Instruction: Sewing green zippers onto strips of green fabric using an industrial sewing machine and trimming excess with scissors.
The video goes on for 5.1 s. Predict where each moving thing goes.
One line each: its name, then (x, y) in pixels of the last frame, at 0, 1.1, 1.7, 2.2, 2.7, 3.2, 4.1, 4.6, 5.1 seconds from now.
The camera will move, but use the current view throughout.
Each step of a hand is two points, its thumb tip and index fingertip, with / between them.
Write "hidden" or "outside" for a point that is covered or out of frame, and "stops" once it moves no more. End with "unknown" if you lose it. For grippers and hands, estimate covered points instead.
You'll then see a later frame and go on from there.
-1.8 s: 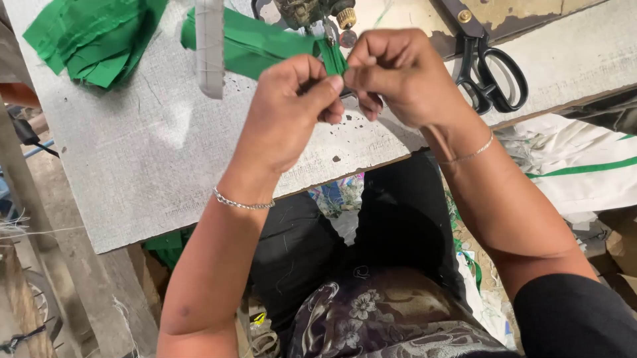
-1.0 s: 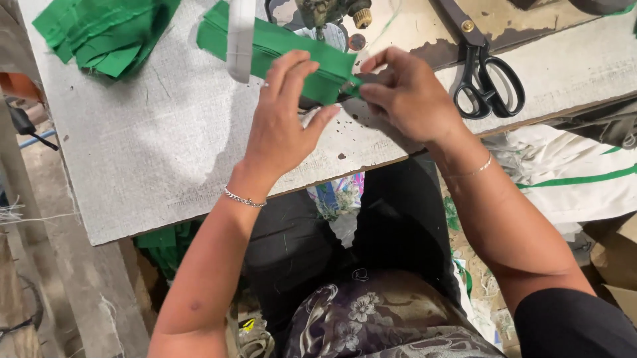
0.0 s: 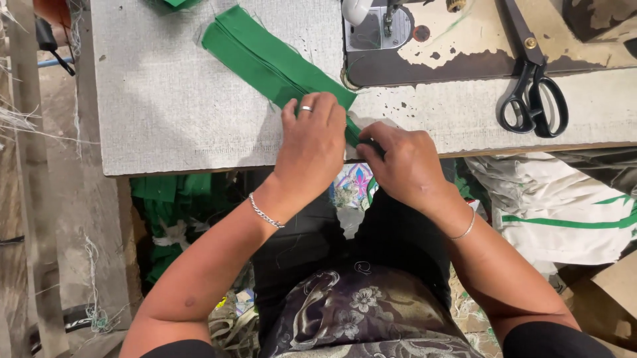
green fabric strip with zipper and metal slider: (284, 72) (278, 87) (277, 91) (229, 194) (129, 169) hidden hidden hidden hidden
left hand: (335, 129)/(336, 120) (297, 116)/(294, 111) (306, 121)/(293, 101) (216, 233)/(217, 230) (151, 187)/(141, 182) (153, 166)/(140, 152) unknown
right hand: (362, 148)/(362, 138) (368, 159)/(366, 154) (357, 176)/(356, 165) (294, 296)/(286, 283) (311, 274)/(312, 263) (341, 236)/(342, 225) (425, 89)/(433, 72) (426, 85)/(436, 70) (421, 96)/(436, 74)

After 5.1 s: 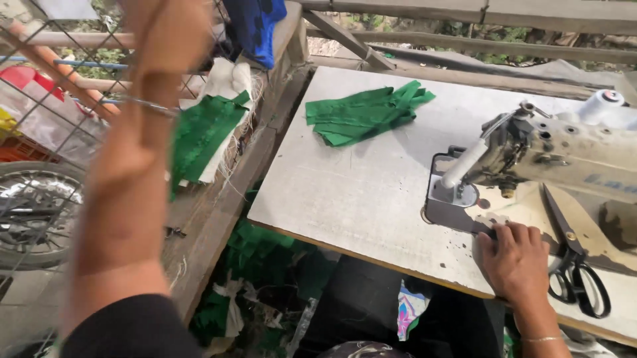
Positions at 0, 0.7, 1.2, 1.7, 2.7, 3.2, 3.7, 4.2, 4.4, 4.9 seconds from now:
green fabric strip with zipper: hidden hidden (381, 112) (383, 126) (394, 193) (400, 198) (391, 206) stops
left hand: (224, 14)/(225, 37) (279, 48)/(285, 57) (374, 106)/(381, 111) (371, 139)/(378, 140) (386, 254)/(397, 230) (400, 216)/(406, 192) (399, 217)/(421, 225) (406, 233)/(428, 229) (407, 234)/(427, 230) (415, 245)/(426, 231)
right hand: (482, 238)/(495, 228) (488, 241)/(500, 229) (489, 238)/(503, 229) (489, 234)/(503, 227) (485, 231)/(490, 226) (388, 280)/(390, 249) (369, 278)/(367, 258) (449, 234)/(459, 206) (446, 230)/(456, 200) (495, 204)/(509, 210)

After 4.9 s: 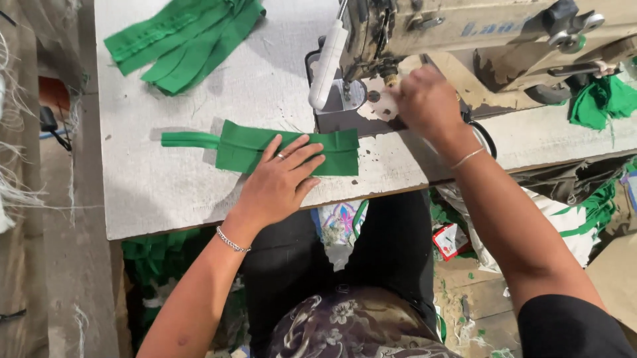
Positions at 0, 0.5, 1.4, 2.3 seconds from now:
green fabric strip with zipper: (279, 150) (280, 149) (280, 116) (279, 114)
left hand: (319, 184)/(325, 163) (326, 186)/(332, 158) (337, 137)/(339, 110) (337, 134)/(340, 103)
right hand: (382, 99)/(397, 100) (352, 111)/(355, 109) (359, 138)/(354, 107) (369, 142)/(356, 105)

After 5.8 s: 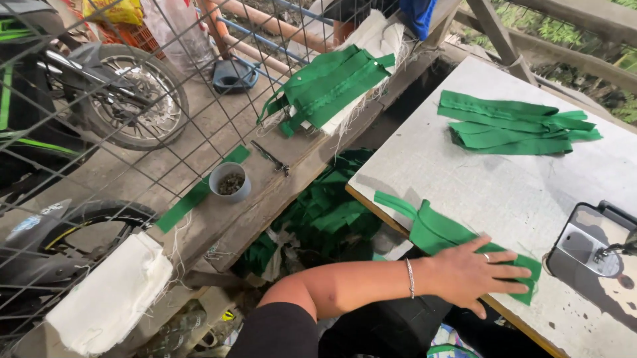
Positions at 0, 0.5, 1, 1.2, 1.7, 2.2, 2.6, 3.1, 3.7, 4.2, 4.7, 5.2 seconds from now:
green fabric strip with zipper: (463, 249) (454, 250) (453, 244) (451, 247) (450, 246) (448, 245) (448, 246) (490, 288) (486, 287) (500, 289) (532, 315) outside
large black tailor scissors: hidden hidden outside outside (544, 320) (534, 318) outside outside stops
left hand: (483, 318)/(524, 285) (479, 300)/(514, 289) (489, 290)/(502, 283) (481, 291)/(501, 283) (485, 283)/(499, 282) (485, 281)/(498, 280) (483, 293)/(500, 283) (488, 285)/(522, 292) (540, 267)/(541, 262) (556, 277)/(564, 266) (561, 298)/(572, 291) outside/(615, 353)

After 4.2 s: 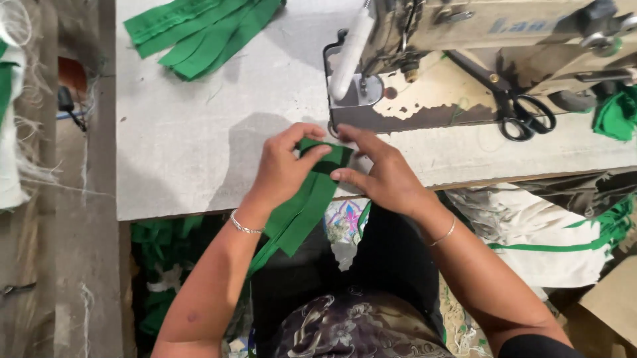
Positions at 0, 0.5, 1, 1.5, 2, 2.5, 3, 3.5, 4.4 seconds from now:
green fabric strip with zipper: (302, 201) (307, 231) (343, 268) (364, 267) (356, 249) (356, 251) (359, 233) (376, 233) (250, 238)
left hand: (330, 151)/(326, 138) (311, 200)/(309, 189) (350, 241)/(344, 239) (364, 263)/(364, 241) (353, 238)/(346, 230) (356, 233)/(348, 225) (354, 201)/(360, 196) (378, 218)/(383, 207) (286, 193)/(276, 195)
right hand: (336, 172)/(341, 127) (325, 196)/(319, 190) (365, 241)/(365, 223) (389, 225)/(379, 220) (372, 226)/(372, 216) (368, 228)/(373, 221) (377, 210)/(374, 211) (384, 213)/(383, 215) (293, 210)/(293, 208)

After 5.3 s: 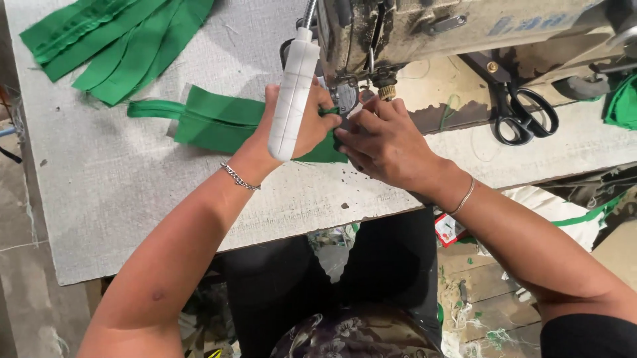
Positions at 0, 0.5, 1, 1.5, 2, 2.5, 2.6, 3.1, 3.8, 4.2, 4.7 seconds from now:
green fabric strip with zipper: (249, 125) (249, 127) (249, 132) (252, 120) (253, 122) (253, 119) (252, 112) (255, 111) (250, 115) (249, 115) (244, 114)
left hand: (338, 117)/(330, 114) (334, 114)/(326, 115) (323, 148)/(328, 138) (322, 138)/(331, 119) (320, 143)/(318, 130) (325, 138)/(324, 122) (325, 132)/(327, 110) (329, 135)/(328, 112) (327, 110)/(326, 116) (358, 122)/(327, 98) (344, 110)/(327, 101)
right hand: (341, 144)/(337, 136) (340, 146)/(337, 139) (338, 146)/(335, 138) (342, 131)/(337, 123) (348, 129)/(343, 120) (351, 128)/(346, 122) (349, 123)/(344, 113) (363, 109)/(365, 104) (344, 109)/(354, 107) (342, 94)/(347, 106) (346, 92)/(356, 102)

